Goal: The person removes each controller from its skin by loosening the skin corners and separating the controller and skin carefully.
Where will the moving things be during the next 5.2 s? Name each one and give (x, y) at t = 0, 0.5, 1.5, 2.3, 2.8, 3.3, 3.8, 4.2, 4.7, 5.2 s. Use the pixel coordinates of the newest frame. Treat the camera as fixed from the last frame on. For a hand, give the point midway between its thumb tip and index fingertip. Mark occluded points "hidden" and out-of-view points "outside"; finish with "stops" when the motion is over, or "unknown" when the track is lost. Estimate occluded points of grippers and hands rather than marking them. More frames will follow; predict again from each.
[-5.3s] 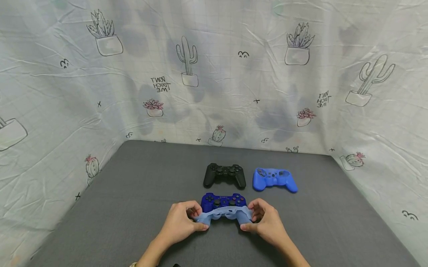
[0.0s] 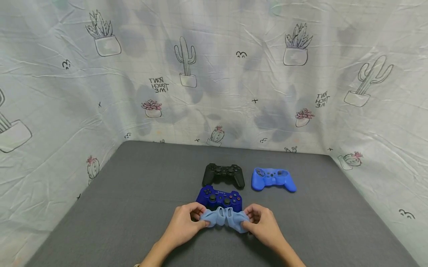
light blue silicone controller skin: (225, 217) (226, 215) (228, 213) (225, 216) (225, 218) (223, 214) (221, 209) (222, 210) (224, 207) (226, 207)
left hand: (206, 220) (207, 217) (209, 214) (207, 215) (208, 213) (205, 209) (202, 203) (202, 202) (199, 198) (202, 204)
right hand: (241, 222) (240, 219) (242, 216) (240, 218) (240, 218) (240, 215) (240, 216) (241, 211) (243, 208) (246, 206)

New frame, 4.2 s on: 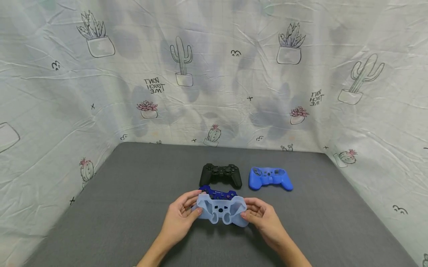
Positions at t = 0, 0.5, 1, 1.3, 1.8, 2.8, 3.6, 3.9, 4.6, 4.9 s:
light blue silicone controller skin: (221, 209) (222, 206) (224, 207) (225, 207) (225, 204) (223, 200) (229, 201) (243, 201) (276, 199) (276, 197)
left hand: (200, 202) (197, 198) (200, 204) (201, 204) (201, 203) (200, 202) (208, 205) (223, 205) (259, 204) (258, 200)
right hand: (239, 209) (241, 207) (244, 205) (244, 206) (247, 203) (245, 203) (245, 208) (262, 203) (293, 203) (295, 202)

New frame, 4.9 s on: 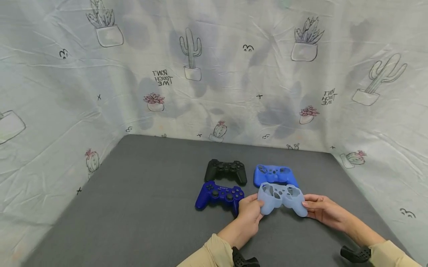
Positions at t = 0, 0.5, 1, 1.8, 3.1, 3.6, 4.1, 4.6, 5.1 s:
left hand: (263, 200) (261, 200) (261, 201) (263, 200) (222, 185) (191, 184) (190, 186) (193, 188) (194, 190)
right hand: (301, 204) (302, 204) (304, 205) (303, 207) (300, 201) (261, 205) (247, 194) (243, 198) (242, 200)

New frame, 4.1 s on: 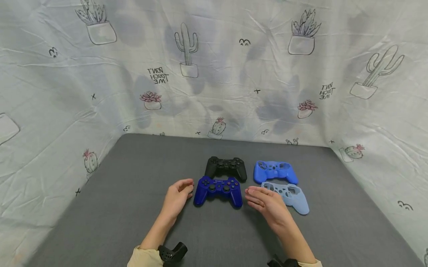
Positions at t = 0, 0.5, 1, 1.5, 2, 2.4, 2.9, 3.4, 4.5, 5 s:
dark blue game controller: (219, 188) (219, 188) (219, 188) (221, 189) (223, 194) (223, 194) (224, 194) (226, 193) (232, 193) (232, 194)
left hand: (190, 184) (192, 186) (194, 188) (195, 190) (198, 193) stops
right hand: (247, 191) (244, 195) (243, 197) (241, 198) (240, 201) (239, 201) (240, 200) (241, 199) (250, 196) (249, 197)

